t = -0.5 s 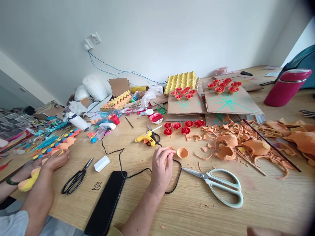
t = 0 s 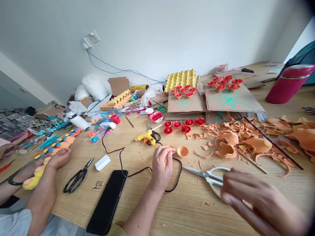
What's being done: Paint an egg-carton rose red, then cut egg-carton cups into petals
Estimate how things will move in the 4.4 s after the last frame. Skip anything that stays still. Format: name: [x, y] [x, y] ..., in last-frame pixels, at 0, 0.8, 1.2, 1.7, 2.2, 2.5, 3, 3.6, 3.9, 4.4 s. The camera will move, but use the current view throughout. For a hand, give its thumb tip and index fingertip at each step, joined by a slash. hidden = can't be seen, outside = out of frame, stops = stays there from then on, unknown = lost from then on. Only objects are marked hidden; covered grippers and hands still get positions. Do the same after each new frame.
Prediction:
white-handled scissors: [212, 178] [215, 163] [218, 162] [220, 159] [217, 160] [219, 161] [215, 165] [206, 173] stops
orange egg-carton cup: [183, 151] [184, 151] [189, 155] [198, 166] [196, 167] [192, 163] [178, 154] [181, 158] [185, 163] [187, 166]
left hand: [171, 151]/[176, 152] [182, 159]/[184, 157] [185, 158]/[186, 160] [199, 174]/[200, 166] [200, 176]/[198, 156] [194, 172]/[193, 155] [182, 160]/[180, 147] [189, 164]/[182, 150] [196, 169]/[187, 155] [200, 173]/[191, 160]
right hand: [220, 193]/[225, 201] [218, 170]/[221, 173] [213, 169]/[218, 176] [209, 170]/[209, 164] [207, 171]/[207, 167] [211, 171]/[209, 169] [211, 173]/[214, 178] [209, 181]/[213, 183] [207, 182]/[208, 178] [205, 184]/[209, 182]

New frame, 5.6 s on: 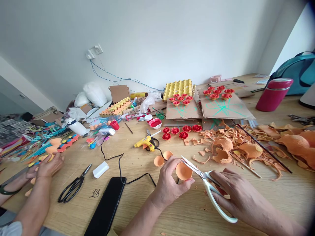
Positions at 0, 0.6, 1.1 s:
white-handled scissors: [208, 181] [210, 172] [211, 175]
orange egg-carton cup: [184, 172] [184, 166] [180, 154]
left hand: [192, 179]/[187, 166] [189, 174]/[185, 159] [182, 159]/[183, 152]
right hand: [207, 190]/[216, 194] [210, 180]/[217, 185] [206, 180]/[214, 190]

